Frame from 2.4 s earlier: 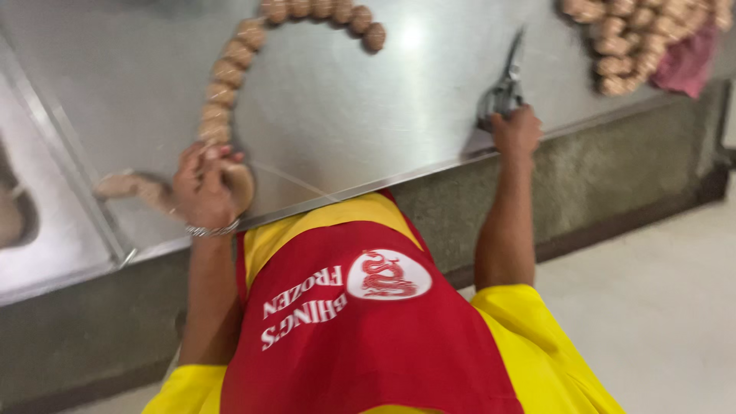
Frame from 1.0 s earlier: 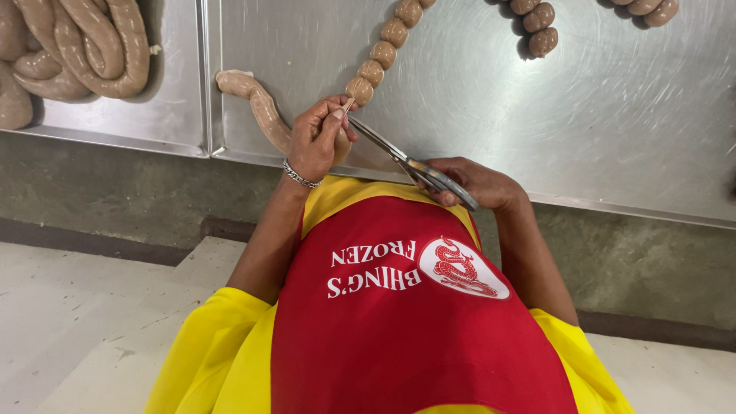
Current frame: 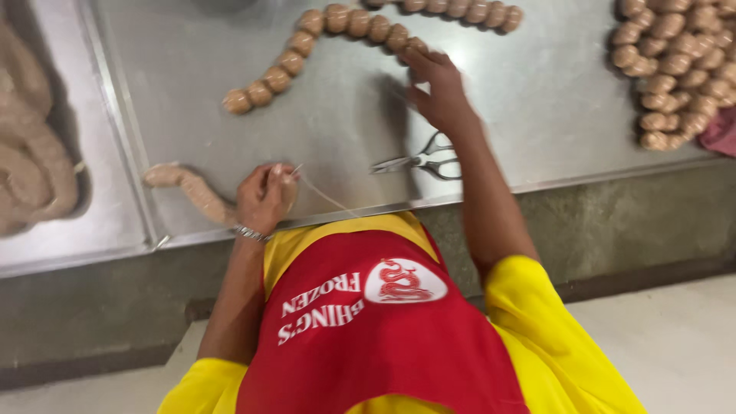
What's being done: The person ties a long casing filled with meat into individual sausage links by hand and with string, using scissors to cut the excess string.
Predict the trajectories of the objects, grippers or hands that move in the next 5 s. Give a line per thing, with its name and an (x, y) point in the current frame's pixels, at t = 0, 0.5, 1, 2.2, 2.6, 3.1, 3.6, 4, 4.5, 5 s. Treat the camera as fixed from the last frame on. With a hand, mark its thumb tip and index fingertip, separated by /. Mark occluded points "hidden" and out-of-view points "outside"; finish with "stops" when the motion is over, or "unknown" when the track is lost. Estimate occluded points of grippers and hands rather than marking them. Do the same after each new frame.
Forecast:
chain of tied sausage links: (322, 21) (370, 67) hidden hidden hidden hidden hidden hidden hidden hidden
meat-filled sausage casing: (212, 204) (217, 204) (226, 208) (245, 185) (240, 192) (242, 197) (259, 199) (254, 207) (242, 196) (270, 202)
thin white string: (325, 197) (328, 199) (328, 203) (364, 162) (318, 177) (339, 186) (339, 156) (352, 180) (367, 177) (362, 152)
left hand: (278, 170)/(288, 172) (282, 175)/(291, 173) (295, 177)/(305, 171) (316, 148)/(324, 152) (328, 164)/(329, 147) (314, 169)/(322, 170) (349, 173)/(345, 154) (339, 186)/(342, 188) (319, 159)/(325, 164) (304, 211)/(282, 193)
right hand: (411, 91)/(407, 55) (427, 80)/(431, 51) (564, 51)/(609, 13) (407, 190)/(413, 199) (325, 215)/(319, 189) (421, 223)/(422, 222) (334, 157)/(331, 144) (351, 176)/(356, 184) (461, 195)/(468, 210) (429, 158)/(447, 138)

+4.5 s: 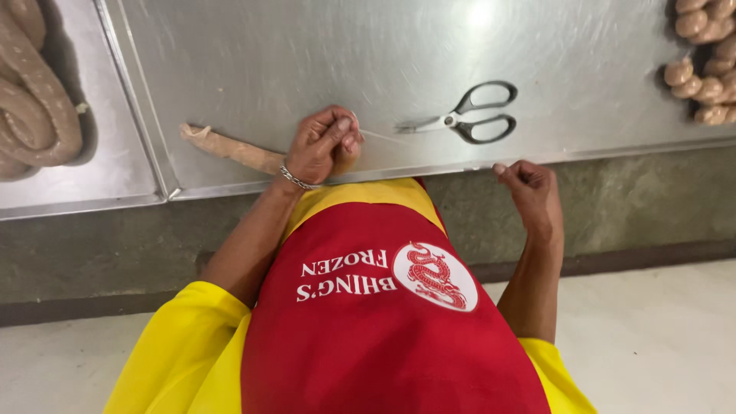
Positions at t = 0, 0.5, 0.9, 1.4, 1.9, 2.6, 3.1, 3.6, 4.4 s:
black-handled scissors: (458, 118) (474, 110) (540, 81) (567, 74) stops
meat-filled sausage casing: (265, 161) (292, 165) (313, 157) (349, 152) (349, 155) (358, 167) (348, 155) (343, 145) (347, 121)
thin white string: (397, 140) (391, 111) (453, 112) (417, 104) (422, 141) (517, 233) (403, 118) (536, 173) (477, 135)
left hand: (347, 120)/(353, 126) (328, 175)/(304, 155) (348, 167)/(326, 138) (380, 122)/(386, 118) (394, 102)/(387, 127) (390, 95)/(400, 122) (377, 111)/(378, 121) (367, 98)/(371, 120) (375, 105)/(378, 105)
right hand: (498, 162)/(505, 178) (466, 119)/(489, 96) (574, 120)/(573, 106) (523, 107)/(541, 65) (454, 173)/(449, 165) (463, 244)/(464, 249) (450, 70)/(437, 18) (551, 190)/(544, 182) (562, 144)/(552, 119)

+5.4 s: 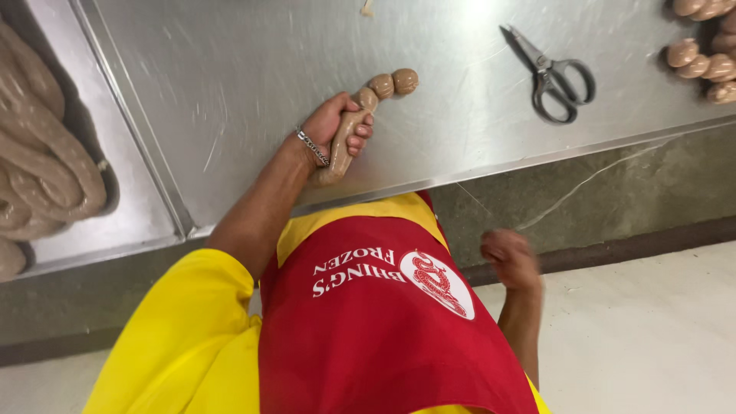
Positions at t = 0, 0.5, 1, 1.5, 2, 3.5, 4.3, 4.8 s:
meat-filled sausage casing: (351, 124) (353, 113) (351, 105) (362, 114) (354, 97) (350, 91) stops
thin white string: (483, 207) (505, 114) (539, 190) (542, 233) (518, 147) (496, 154) (460, 215) (533, 125)
left hand: (355, 100)/(368, 117) (367, 116)/(367, 122) (359, 109)/(360, 134) (342, 93)/(364, 117) (360, 114)/(361, 126) (346, 113)/(351, 120) (336, 106)/(333, 114) (341, 107)/(340, 119)
right hand: (493, 241)/(487, 239) (425, 87)/(422, 58) (590, 206)/(582, 202) (492, 236)/(493, 246) (367, 132)/(329, 100) (357, 168)/(321, 131) (493, 234)/(490, 238) (441, 83)/(453, 44)

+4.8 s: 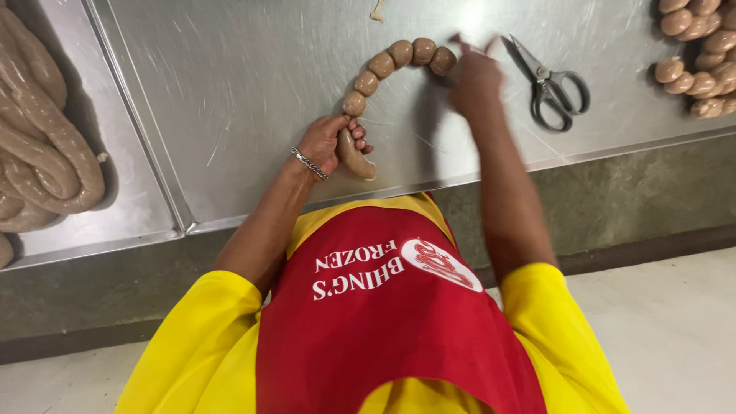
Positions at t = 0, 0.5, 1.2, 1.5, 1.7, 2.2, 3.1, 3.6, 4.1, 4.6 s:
thin white string: (531, 136) (542, 180) (538, 133) (504, 195) (486, 190) (475, 123) (492, 213) (481, 114) (503, 161) (523, 188)
left hand: (350, 116)/(349, 127) (342, 116)/(341, 125) (341, 117)/(343, 127) (346, 119)/(347, 125) (350, 122)/(348, 126) (349, 119)/(363, 131) (352, 118)/(357, 127) (353, 118)/(371, 130) (358, 122)/(372, 122) (365, 128)/(369, 131)
right hand: (444, 95)/(455, 60) (584, 180)/(575, 178) (570, 159)/(552, 159) (496, 225)/(489, 224) (483, 216)/(480, 220) (501, 102)/(516, 68) (515, 238)/(514, 240) (518, 93)/(524, 69) (395, 162)/(356, 148) (525, 197)/(524, 194)

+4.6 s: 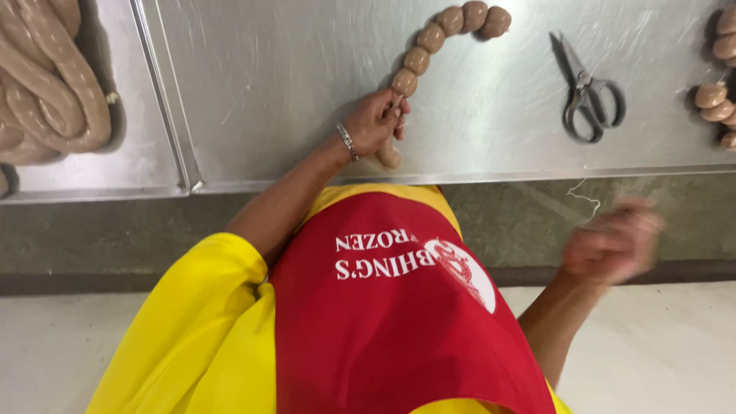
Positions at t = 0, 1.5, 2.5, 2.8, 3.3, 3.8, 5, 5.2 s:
meat-filled sausage casing: (405, 82) (403, 73) (405, 73) (397, 73) (397, 63) (400, 63) (383, 61) (382, 59)
thin white string: (552, 207) (470, 163) (616, 152) (556, 157) (447, 143) (479, 157) (445, 120) (445, 120)
left hand: (398, 110)/(402, 114) (399, 87)/(400, 105) (402, 97)/(404, 108) (391, 87)/(400, 100) (394, 78)/(394, 96) (392, 73)/(393, 92) (373, 50)/(390, 70) (371, 49)/(392, 64)
right hand: (551, 217)/(552, 213) (483, 186)/(486, 163) (539, 100)/(558, 69) (428, 101)/(410, 49) (503, 181)/(507, 168) (528, 204)/(546, 190) (385, 150)/(388, 160) (386, 140)/(386, 151)

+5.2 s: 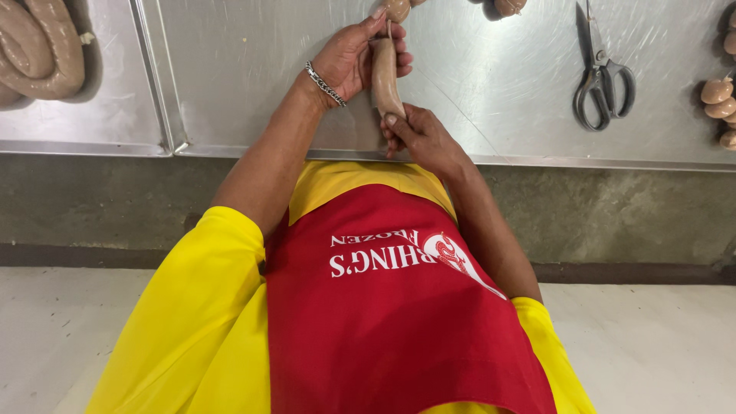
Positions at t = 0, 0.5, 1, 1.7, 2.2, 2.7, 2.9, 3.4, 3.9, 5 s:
meat-filled sausage casing: (389, 28) (407, 14) (412, 9) (411, 6) outside (410, 10) outside outside (437, 8) (424, 15)
thin white string: (460, 112) (460, 112) (460, 112) (460, 112) (436, 77) (414, 45) (406, 33) (570, 98) (531, 88) (561, 179)
left hand: (378, 15)/(398, 34) (370, 41)/(390, 44) (364, 37)/(390, 64) (353, 24)/(383, 64) (370, 36)/(384, 80) (338, 7)/(373, 54) (337, 8)/(360, 63) (375, 53)/(376, 78) (383, 64)/(381, 81) (384, 59)/(385, 79)
right hand: (386, 120)/(385, 132) (389, 96)/(375, 118) (375, 104)/(370, 127) (376, 113)/(380, 138) unknown

